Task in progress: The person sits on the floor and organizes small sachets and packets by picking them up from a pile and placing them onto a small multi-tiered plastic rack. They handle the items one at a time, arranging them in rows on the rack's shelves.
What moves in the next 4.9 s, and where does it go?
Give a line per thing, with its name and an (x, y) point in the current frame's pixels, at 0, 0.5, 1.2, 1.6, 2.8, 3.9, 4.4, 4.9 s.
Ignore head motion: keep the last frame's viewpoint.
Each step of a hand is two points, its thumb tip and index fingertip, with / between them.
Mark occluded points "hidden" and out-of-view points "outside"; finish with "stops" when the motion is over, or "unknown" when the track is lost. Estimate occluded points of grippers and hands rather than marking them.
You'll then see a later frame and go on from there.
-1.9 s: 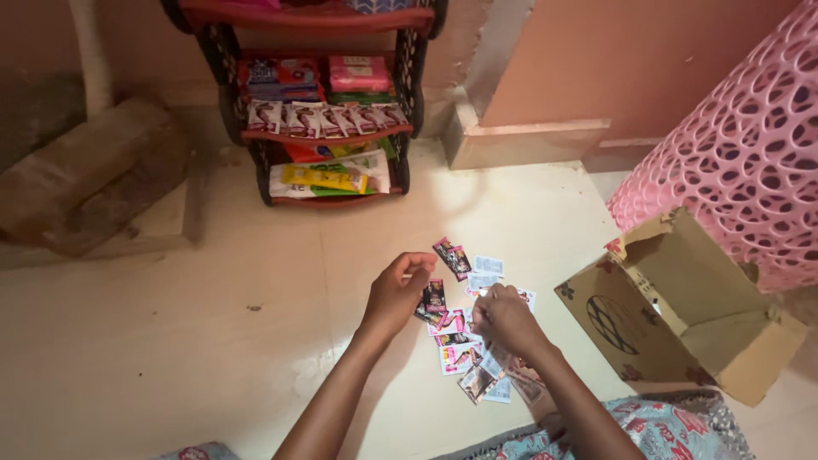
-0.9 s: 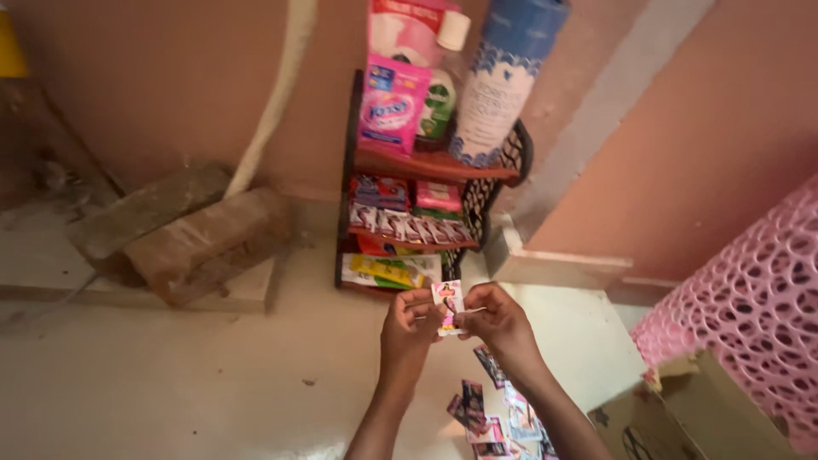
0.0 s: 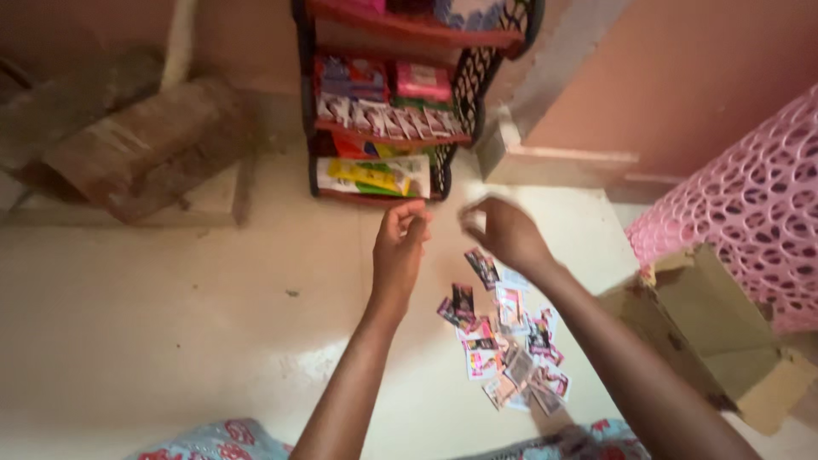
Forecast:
white and pink sachet: (477, 328) (471, 328) (507, 299) hidden hidden hidden hidden hidden
white and pink sachet: hidden hidden hidden (481, 327) (400, 125) hidden hidden hidden
white and pink sachet: hidden hidden hidden hidden hidden (506, 325) (497, 270) (384, 109)
left hand: (422, 214)/(421, 208) (456, 250)/(454, 243) (460, 255)/(460, 248) (467, 259)/(468, 252) (387, 200)/(388, 195) (473, 287)/(474, 290) (489, 264)/(483, 258) (397, 209)/(394, 201)
right hand: (469, 226)/(469, 216) (480, 335)/(487, 321) (505, 308)/(515, 311) (473, 335)/(487, 322) (409, 126)/(404, 119) (515, 333)/(519, 327) (512, 291)/(520, 278) (395, 115)/(399, 110)

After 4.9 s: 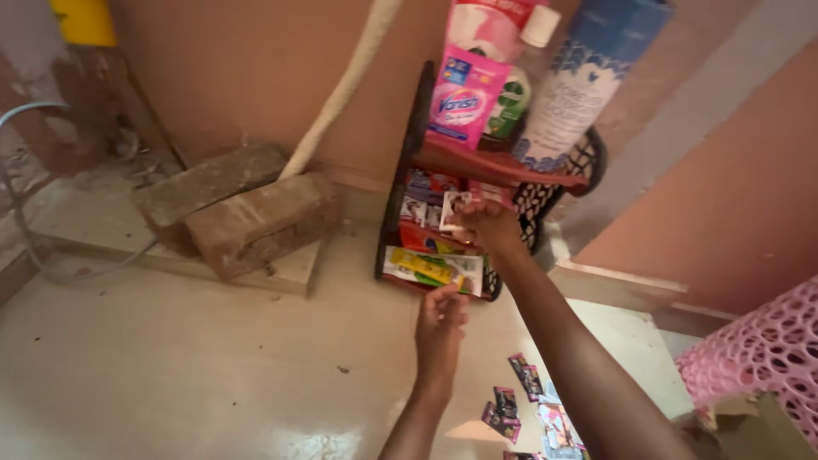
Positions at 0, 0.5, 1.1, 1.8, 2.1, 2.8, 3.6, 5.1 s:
white and pink sachet: (455, 211) (447, 209) (438, 207) hidden hidden hidden hidden hidden
white and pink sachet: outside outside outside (498, 323) (487, 236) hidden hidden hidden
white and pink sachet: hidden hidden (560, 414) (560, 414) (560, 414) (560, 414) (566, 392) hidden
left hand: (459, 295)/(455, 287) (469, 296)/(469, 294) (502, 337)/(502, 337) (492, 319)/(485, 318) (449, 293)/(451, 288) (508, 330)/(510, 331) (515, 366)/(517, 360) (488, 312)/(485, 307)
right hand: (461, 215)/(465, 212) (491, 291)/(493, 292) outside (513, 327)/(521, 318) (507, 234)/(506, 235) (544, 388)/(540, 383) (573, 404)/(576, 389) (533, 286)/(534, 282)

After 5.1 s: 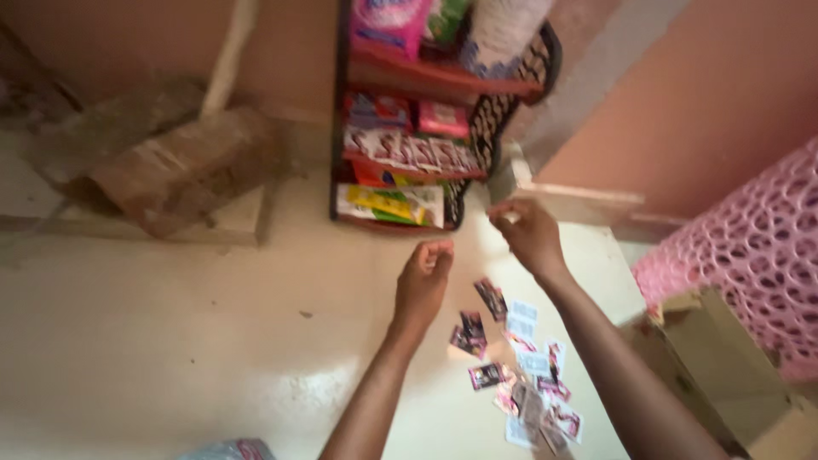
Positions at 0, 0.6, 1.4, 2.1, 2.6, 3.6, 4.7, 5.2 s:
white and pink sachet: (520, 342) (529, 321) (472, 257) (464, 163) hidden hidden hidden hidden
white and pink sachet: (565, 420) (565, 420) (565, 420) (565, 420) (565, 420) (564, 397) (423, 156) hidden
left hand: (450, 251)/(448, 247) (469, 281)/(466, 278) (450, 248)/(457, 249) (424, 233)/(420, 226) (438, 237)/(437, 230) (475, 292)/(476, 287) (412, 229)/(413, 225) (484, 272)/(483, 268)
right hand: (497, 220)/(497, 216) (521, 333)/(529, 321) (482, 269)/(482, 255) (472, 169)/(478, 172) (537, 227)/(527, 216) (569, 415)/(570, 390) (448, 166)/(441, 165) (511, 309)/(514, 307)

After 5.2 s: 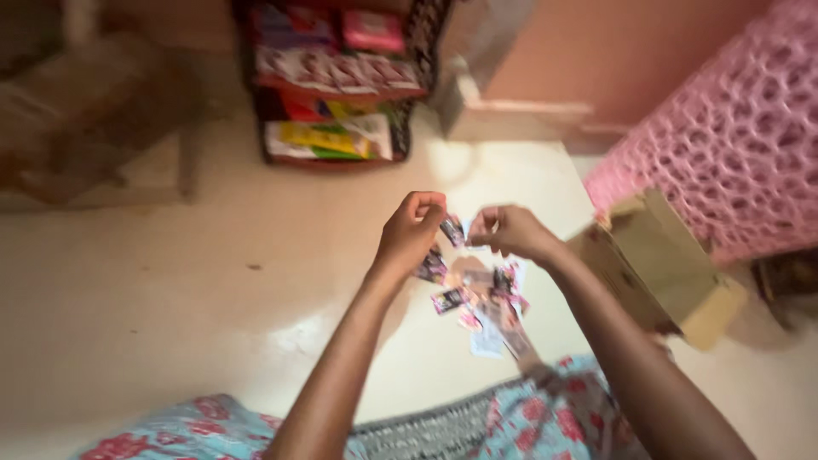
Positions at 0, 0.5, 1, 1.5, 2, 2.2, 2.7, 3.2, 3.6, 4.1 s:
white and pink sachet: hidden (517, 304) (481, 241) (382, 71) hidden hidden hidden hidden hidden hidden
white and pink sachet: (525, 273) (525, 273) (525, 273) (525, 273) (525, 273) (525, 273) (516, 261) (523, 251) (452, 210) (370, 74)
left hand: (439, 208)/(439, 204) (463, 258)/(461, 257) (475, 243)/(470, 236) (371, 177)/(370, 172) (397, 180)/(400, 178) (433, 208)/(437, 206) (431, 233)/(435, 233) (437, 229)/(438, 228) (450, 215)/(446, 212) (375, 182)/(373, 178)
right hand: (471, 243)/(474, 241) (512, 312)/(526, 308) (500, 239)/(499, 224) (402, 82)/(403, 83) (454, 125)/(454, 124) (504, 226)/(504, 225) (506, 277)/(522, 262) (516, 262)/(533, 244) (463, 220)/(471, 211) (392, 78)/(381, 70)

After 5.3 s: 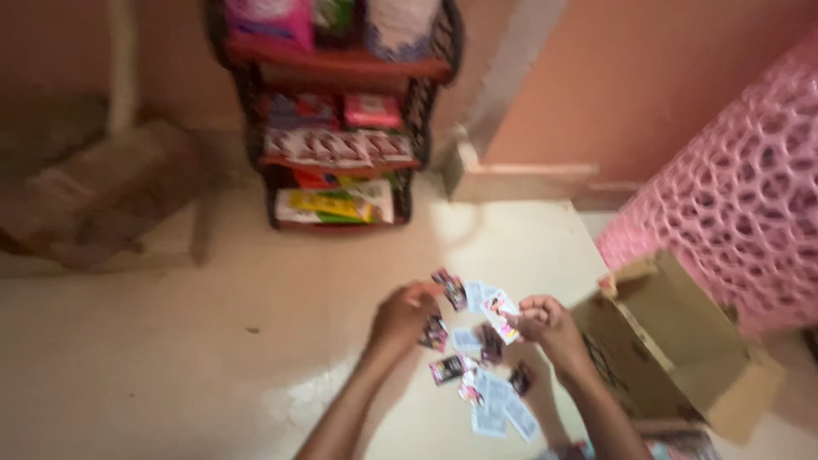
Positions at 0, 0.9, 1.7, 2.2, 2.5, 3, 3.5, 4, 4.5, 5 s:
white and pink sachet: (502, 317) (389, 164) hidden hidden hidden hidden hidden hidden hidden hidden
white and pink sachet: (470, 385) (470, 385) (470, 385) (471, 377) (469, 381) (450, 296) (350, 242) (308, 136) hidden hidden
sachet with pale printed back: (474, 296) (474, 296) (490, 304) (426, 337) stops
sachet with pale printed back: (490, 298) (490, 298) (502, 299) (446, 332) stops
sachet with pale printed back: (497, 393) (497, 393) (497, 393) hidden hidden hidden hidden hidden hidden (482, 362)
left hand: (431, 296)/(437, 294) (369, 253)/(371, 248) (396, 272)/(397, 265) (403, 273)/(404, 267) (403, 274)/(405, 266) (448, 290)/(449, 293) (357, 248)/(354, 245) (319, 236)/(325, 234) (377, 244)/(382, 241) (398, 281)/(401, 279)
right hand: (517, 320)/(523, 308) (406, 159)/(401, 155) (495, 305)/(505, 299) (475, 367)/(483, 351) (469, 378)/(479, 360) (473, 287)/(475, 290) (381, 237)/(383, 217) (330, 129)/(328, 121) (457, 240)/(446, 236) (490, 386)/(493, 349)

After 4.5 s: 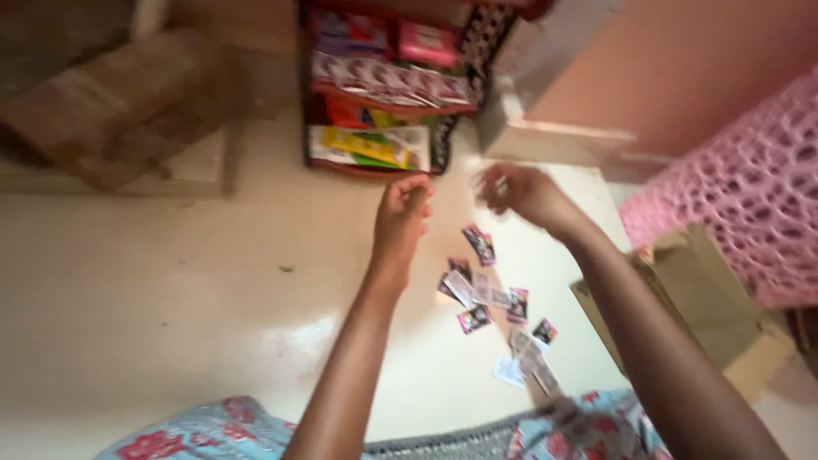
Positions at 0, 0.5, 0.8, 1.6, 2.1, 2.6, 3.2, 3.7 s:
sachet with pale printed back: hidden (508, 317) (441, 295) (441, 295) (441, 295) (441, 295) hidden hidden
black and pink sachet: (486, 249) (486, 249) (486, 249) (486, 249) (482, 246) (479, 259) (471, 239) (410, 178)
left hand: (425, 190)/(425, 187) (436, 230)/(434, 230) (429, 259)/(418, 246) (415, 265)/(421, 263) (428, 266)/(433, 263) (463, 264)/(460, 260) (459, 240)/(453, 237) (398, 183)/(388, 173)
right hand: (499, 195)/(487, 190) (507, 340)/(512, 306) (520, 309)/(531, 275) (510, 265)/(500, 260) (474, 253)/(481, 238) (481, 259)/(487, 236) (472, 251)/(466, 245) (437, 183)/(429, 181)

